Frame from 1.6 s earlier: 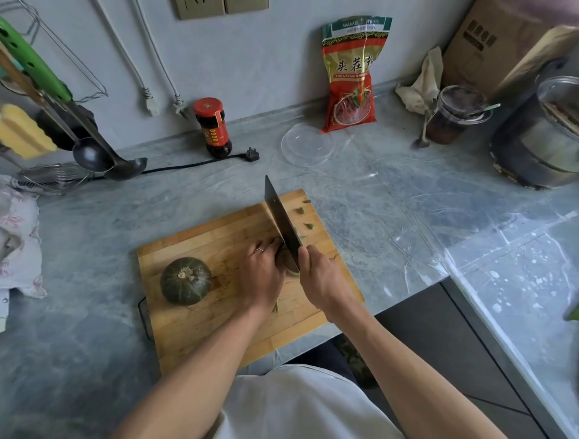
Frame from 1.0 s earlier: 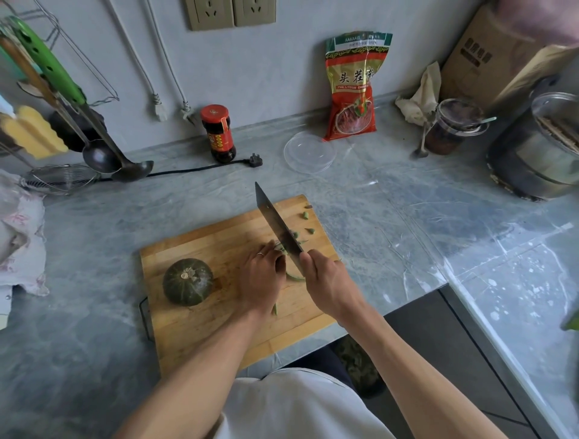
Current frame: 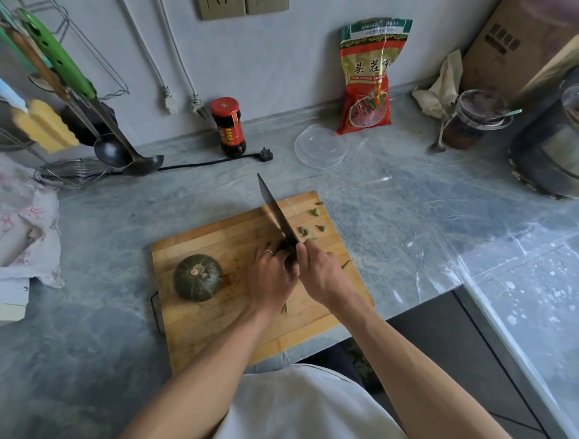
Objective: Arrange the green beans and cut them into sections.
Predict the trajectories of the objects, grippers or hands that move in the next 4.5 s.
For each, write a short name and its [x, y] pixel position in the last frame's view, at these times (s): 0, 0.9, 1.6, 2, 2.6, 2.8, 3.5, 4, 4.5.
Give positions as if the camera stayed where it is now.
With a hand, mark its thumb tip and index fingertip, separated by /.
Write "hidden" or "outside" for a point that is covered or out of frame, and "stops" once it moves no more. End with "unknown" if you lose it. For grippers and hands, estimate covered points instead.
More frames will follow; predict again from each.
steel cleaver: [279, 214] [303, 226] [303, 233] [298, 241] [293, 238] [284, 237] [279, 229] [291, 238] [283, 234]
bunch of green beans: [290, 257] [287, 252] [283, 260] [284, 261] [280, 262] [280, 264] stops
left hand: [292, 255]/[294, 257] [292, 262]/[288, 265] [287, 266]/[283, 256] [285, 266]/[285, 256] [285, 262]/[285, 253] [283, 262]/[286, 253] [287, 261]/[288, 257] [287, 262]/[288, 255] [281, 264]/[281, 257]
right hand: [298, 242]/[303, 265] [327, 253]/[331, 276] [328, 262]/[333, 286] [324, 269]/[328, 291] [319, 271]/[322, 293] [308, 273]/[316, 297] [299, 259]/[305, 280] [311, 263]/[313, 287] [304, 265]/[313, 289]

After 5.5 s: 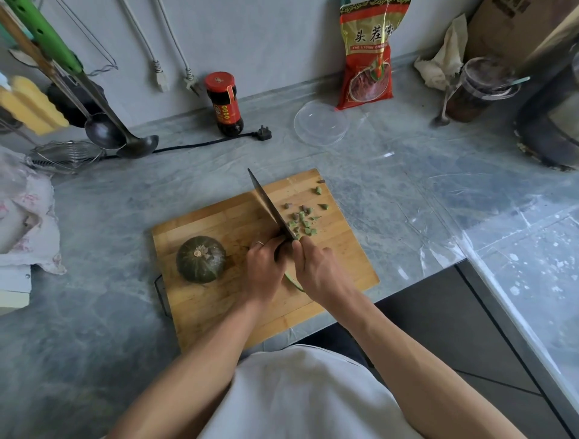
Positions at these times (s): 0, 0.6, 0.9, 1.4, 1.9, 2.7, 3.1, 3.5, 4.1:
steel cleaver: [273, 208] [295, 209] [285, 218] [279, 219] [275, 216] [271, 213] [290, 218] [288, 223] [291, 228]
right hand: [294, 239]/[301, 259] [318, 232]/[321, 258] [309, 246]/[318, 271] [304, 251]/[313, 275] [295, 248]/[303, 270] [291, 243]/[297, 264] [310, 240]/[310, 264] [311, 248]/[316, 272] [316, 254]/[323, 280]

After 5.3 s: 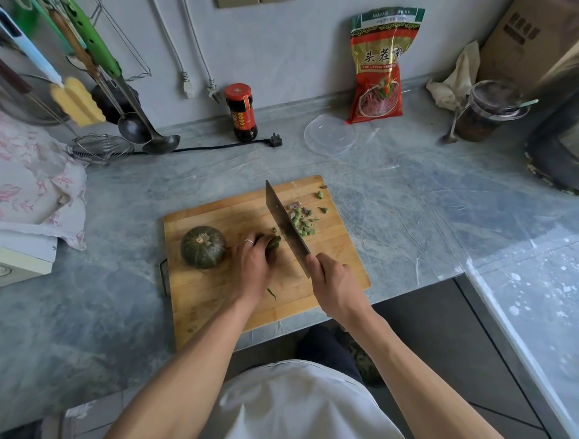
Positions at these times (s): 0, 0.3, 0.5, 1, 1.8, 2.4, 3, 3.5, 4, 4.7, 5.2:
steel cleaver: [288, 226] [275, 220] [269, 222] [282, 221] [279, 227] [272, 230] [265, 223] [278, 224] [261, 233] [274, 228] [264, 241]
bunch of green beans: [272, 245] [267, 252] [266, 252] [274, 247] [273, 254] [269, 256] [268, 261] [267, 256] [266, 261] stops
left hand: [273, 248]/[271, 238] [269, 254]/[263, 247] [267, 257]/[263, 249] [279, 247]/[273, 241] [271, 258]/[274, 244] [269, 259]/[273, 246] [269, 261]/[273, 248] [269, 259]/[267, 251] [270, 259]/[270, 252] [270, 262]/[269, 254] [266, 261]/[268, 257]
right hand: [310, 252]/[316, 277] [301, 247]/[313, 271] [296, 240]/[303, 265] [308, 242]/[314, 266] [303, 253]/[311, 278] [295, 259]/[307, 285] [284, 256]/[291, 276] [297, 247]/[302, 273] [283, 264]/[295, 285] [296, 252]/[305, 278] [288, 265]/[296, 289]

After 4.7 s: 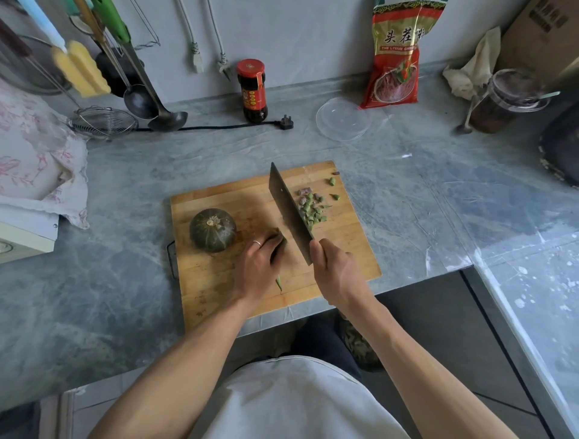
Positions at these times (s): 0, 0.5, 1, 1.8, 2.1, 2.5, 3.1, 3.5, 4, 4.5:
steel cleaver: [290, 213] [280, 226] [290, 221] [291, 223] [281, 221] [275, 221] [294, 219] [278, 229] [267, 225] [296, 221]
bunch of green beans: [278, 245] [276, 249] [274, 244] [275, 245] [274, 244] [272, 246] [271, 246] [269, 250] [268, 254] [270, 247]
left hand: [281, 247]/[280, 239] [277, 246]/[279, 243] [281, 245]/[276, 243] [278, 249]/[274, 242] [275, 246]/[279, 241] [275, 244]/[278, 239] [275, 248]/[275, 249] stops
right hand: [313, 239]/[320, 265] [305, 251]/[311, 276] [314, 249]/[321, 273] [315, 250]/[322, 274] [307, 252]/[319, 277] [298, 255]/[310, 277] [313, 242]/[312, 267] [306, 255]/[313, 280] [289, 258]/[299, 277] [319, 245]/[320, 270]

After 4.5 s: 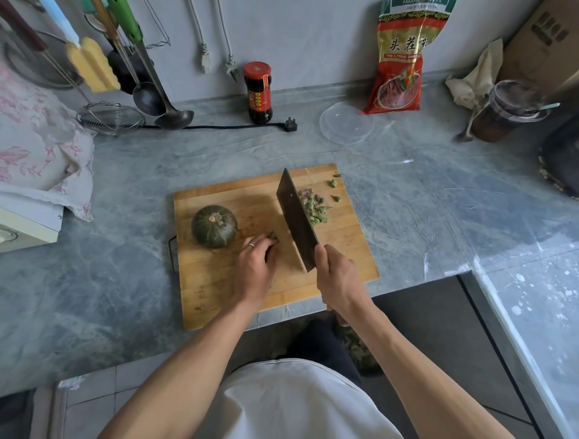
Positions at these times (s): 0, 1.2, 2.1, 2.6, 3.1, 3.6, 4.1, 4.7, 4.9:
steel cleaver: [297, 219] [292, 225] [289, 227] [288, 228] [285, 234] [280, 232] [285, 227] [277, 233] [276, 234]
left hand: [276, 247]/[276, 246] [263, 254]/[261, 242] [284, 255]/[273, 240] [274, 259]/[276, 240] [275, 257]/[278, 242] [280, 251]/[285, 244] [278, 253]/[280, 242] [276, 252]/[279, 243] [274, 251]/[278, 245]
right hand: [319, 244]/[319, 269] [320, 254]/[325, 276] [315, 250]/[318, 274] [318, 246]/[326, 269] [313, 262]/[324, 288] [305, 266]/[313, 288] [310, 250]/[312, 273] [304, 261]/[310, 284] [301, 262]/[308, 285]

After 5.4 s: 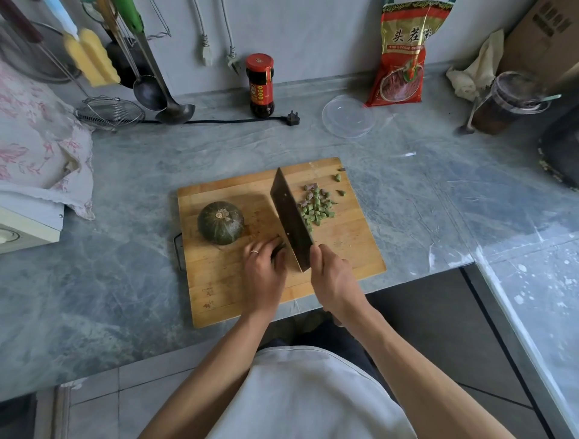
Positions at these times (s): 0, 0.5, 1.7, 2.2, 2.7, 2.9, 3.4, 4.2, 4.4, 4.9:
steel cleaver: [290, 218] [283, 231] [307, 216] [293, 227] [288, 228] [285, 224] [293, 217] [287, 220] [296, 222] [275, 228]
left hand: [282, 249]/[282, 244] [280, 250]/[283, 245] [286, 248]/[288, 244] [281, 253]/[284, 246] [281, 253]/[284, 249] [282, 252]/[285, 249] [282, 251]/[283, 247] [278, 256]/[283, 253] [277, 257]/[279, 251] [278, 260]/[280, 257]
right hand: [311, 243]/[311, 266] [309, 258]/[313, 280] [330, 242]/[330, 265] [318, 256]/[327, 281] [312, 261]/[321, 284] [309, 256]/[316, 277] [318, 244]/[322, 268] [308, 245]/[309, 269] [321, 248]/[322, 273] [296, 260]/[303, 278]

